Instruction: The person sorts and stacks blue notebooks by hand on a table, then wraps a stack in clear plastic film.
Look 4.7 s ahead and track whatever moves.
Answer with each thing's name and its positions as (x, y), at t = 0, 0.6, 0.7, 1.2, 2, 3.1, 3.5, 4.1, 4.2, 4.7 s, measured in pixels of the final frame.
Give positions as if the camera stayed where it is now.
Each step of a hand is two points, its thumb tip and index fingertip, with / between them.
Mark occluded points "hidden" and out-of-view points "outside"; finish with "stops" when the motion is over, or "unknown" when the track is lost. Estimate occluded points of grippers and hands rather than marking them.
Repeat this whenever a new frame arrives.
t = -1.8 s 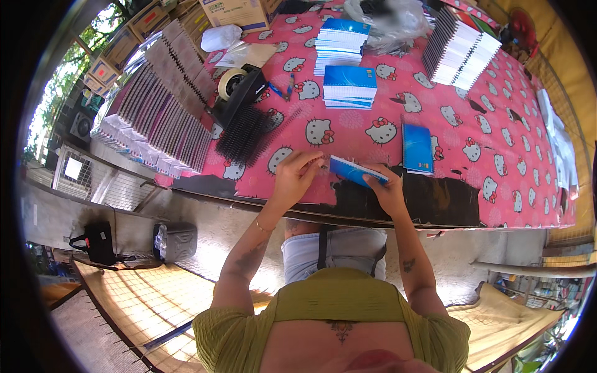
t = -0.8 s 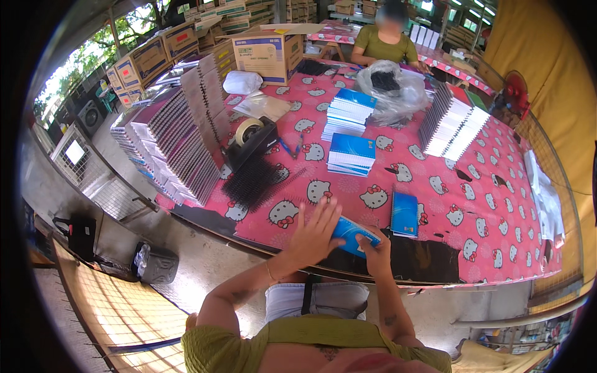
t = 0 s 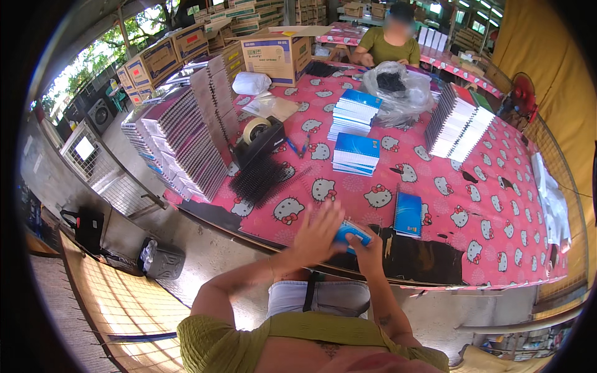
blue notebook: (351, 235) (346, 240) (344, 240) (349, 237) (346, 241) (408, 210) (407, 217) stops
blue notebook: (358, 145) (358, 145) (358, 145) (358, 145) (358, 145) (358, 145) (358, 145) (358, 145) (358, 145) (368, 234)
black spiral coil: (349, 224) (344, 236) (346, 235) hidden hidden hidden hidden hidden hidden hidden
left hand: (343, 250)/(339, 215) (340, 239)/(341, 221) (339, 256)/(339, 230) (348, 257)/(345, 222) (344, 241)/(346, 234) (380, 183)/(384, 174) (412, 216)/(415, 193) (410, 195)/(413, 179) (388, 167)/(389, 156) (353, 216)/(363, 209)
right hand: (348, 237)/(348, 226) (344, 244)/(342, 234) (343, 244)/(342, 235) (342, 245)/(341, 232) (352, 245)/(351, 234) (412, 214)/(426, 202) (410, 235)/(423, 212) (410, 239)/(422, 219) (412, 238)/(424, 218) (369, 236)/(386, 213)

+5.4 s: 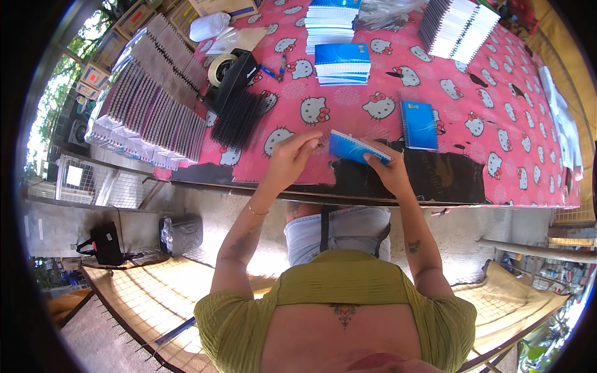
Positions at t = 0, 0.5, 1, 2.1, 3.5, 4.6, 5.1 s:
blue notebook: (357, 149) (358, 150) (358, 150) (362, 155) (361, 164) stops
black spiral coil: (319, 138) (319, 138) (320, 132) (348, 139) (363, 163) hidden hidden
left hand: (315, 142)/(320, 132) (319, 138)/(319, 138) (320, 130)/(312, 146) (347, 154)/(342, 124) (368, 182)/(357, 141) (358, 160)/(359, 152) (360, 163)/(363, 153)
right hand: (366, 156)/(363, 142) (366, 157)/(362, 146) (366, 158)/(362, 146) (368, 157)/(366, 145) (355, 169)/(351, 155) (359, 172)/(358, 154) (375, 160)/(375, 154)

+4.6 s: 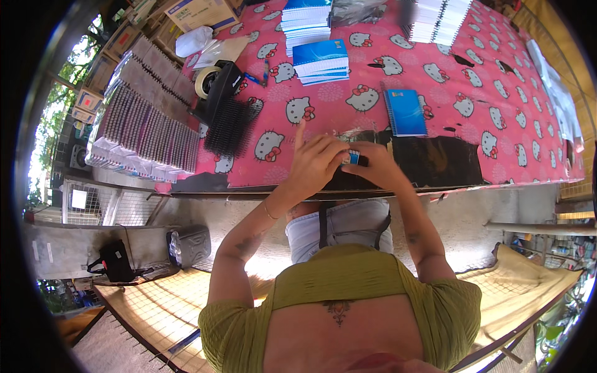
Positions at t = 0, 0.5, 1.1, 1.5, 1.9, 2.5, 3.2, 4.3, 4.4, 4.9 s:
blue notebook: (349, 158) (350, 160) (416, 96) (403, 110) stops
blue notebook: (319, 51) (319, 51) (319, 51) (319, 51) (318, 50) (350, 140) (341, 146) stops
black spiral coil: hidden hidden hidden hidden hidden hidden (255, 113) (299, 137) (299, 137) (315, 135)
left hand: (345, 154)/(344, 146) (347, 157)/(349, 146) (395, 111)/(403, 108) (387, 121)/(395, 115) (319, 67)/(322, 59) (253, 128)/(249, 126) (264, 121)/(261, 116) (301, 138)/(300, 136) (301, 138)/(300, 136) (315, 144)/(314, 134)
right hand: (347, 166)/(345, 148) (362, 152)/(361, 146) (428, 110)/(431, 94) (413, 127)/(419, 114) (407, 118)/(413, 103) (357, 148)/(358, 134) (348, 154)/(344, 140) stops

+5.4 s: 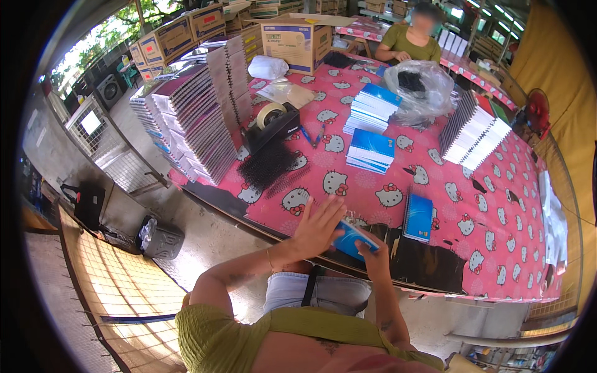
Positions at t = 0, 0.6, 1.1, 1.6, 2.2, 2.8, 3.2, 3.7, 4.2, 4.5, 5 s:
blue notebook: (354, 241) (361, 235) (360, 238) (363, 230) (344, 224) (362, 237) (388, 225) (417, 215) (422, 215) stops
blue notebook: (373, 143) (373, 143) (373, 143) (373, 143) (373, 143) (373, 143) (373, 143) (375, 140) (379, 144) (369, 223) (362, 220)
black spiral coil: (343, 220) (359, 220) (362, 225) (365, 228) (346, 218) hidden hidden hidden hidden hidden hidden
left hand: (344, 231)/(342, 208) (353, 234)/(351, 196) (360, 236)/(358, 196) (363, 248)/(365, 212) (364, 251)/(366, 223) (364, 231)/(365, 226) (386, 219)/(391, 208) (375, 155)/(380, 147) (371, 160)/(381, 151) (349, 202)/(354, 191) (304, 176)/(302, 175)
right hand: (358, 240)/(359, 229) (361, 236)/(361, 223) (358, 238)/(358, 226) (356, 234)/(356, 220) (352, 236)/(353, 223) (376, 236)/(377, 233) (386, 231)/(402, 216) (424, 218)/(435, 212) (404, 216)/(423, 200) (373, 231)/(383, 218) (368, 229)/(369, 219)

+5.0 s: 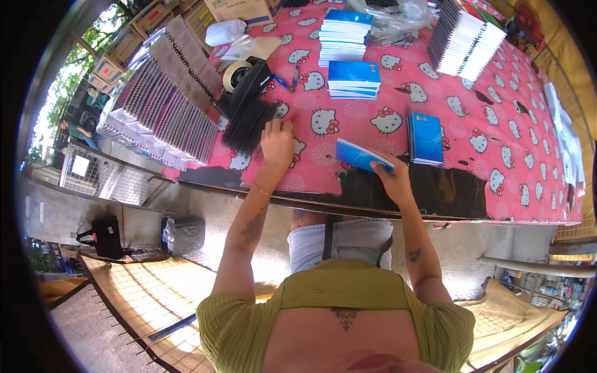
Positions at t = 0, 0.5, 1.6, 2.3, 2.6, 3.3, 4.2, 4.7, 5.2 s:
blue notebook: (363, 157) (362, 159) (365, 165) (360, 163) (365, 169) (374, 171) (371, 174) (413, 136) (427, 137)
black spiral coil: (283, 119) (328, 143) (351, 146) (359, 154) (368, 165) hidden hidden hidden hidden
left hand: (290, 126)/(287, 125) (331, 149)/(332, 139) (359, 166)/(344, 129) (367, 194)/(357, 154) (373, 189)/(365, 149) (374, 172)/(376, 159) (371, 172)/(370, 162) (399, 139)/(406, 132) (407, 148)/(415, 146)
right hand: (372, 164)/(371, 153) (372, 166)/(368, 154) (372, 165)/(370, 154) (365, 168)/(362, 155) (364, 169)/(361, 155) (362, 175)/(360, 163) (386, 170)/(383, 167) (427, 155)/(437, 140) (433, 166)/(444, 147)

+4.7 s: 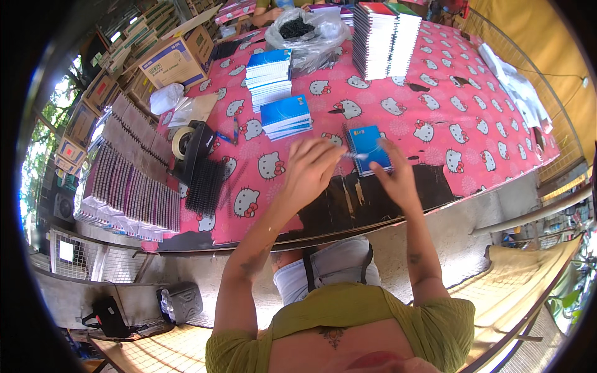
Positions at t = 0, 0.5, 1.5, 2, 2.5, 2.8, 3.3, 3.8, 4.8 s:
blue notebook: (347, 155) (369, 148) stops
blue notebook: (285, 109) (285, 109) (323, 188) (318, 190) (316, 189) (316, 189) (316, 195) (316, 199) (321, 196)
black spiral coil: hidden hidden hidden (225, 176) (274, 182) (275, 185) (289, 190) (297, 189) (307, 192)
left hand: (337, 161)/(341, 153) (354, 164)/(360, 159) (247, 182)/(240, 176) (236, 183)/(230, 180) (272, 188)/(269, 177) (278, 191)/(276, 182) (285, 194)/(284, 187) (295, 191)/(287, 171) (316, 209)/(294, 176)
right hand: (371, 165)/(377, 147) (384, 172)/(389, 150) (335, 195)/(334, 181) (325, 194)/(321, 182) (325, 192)/(319, 183) (324, 192)/(319, 183) (324, 196)/(318, 188) stops

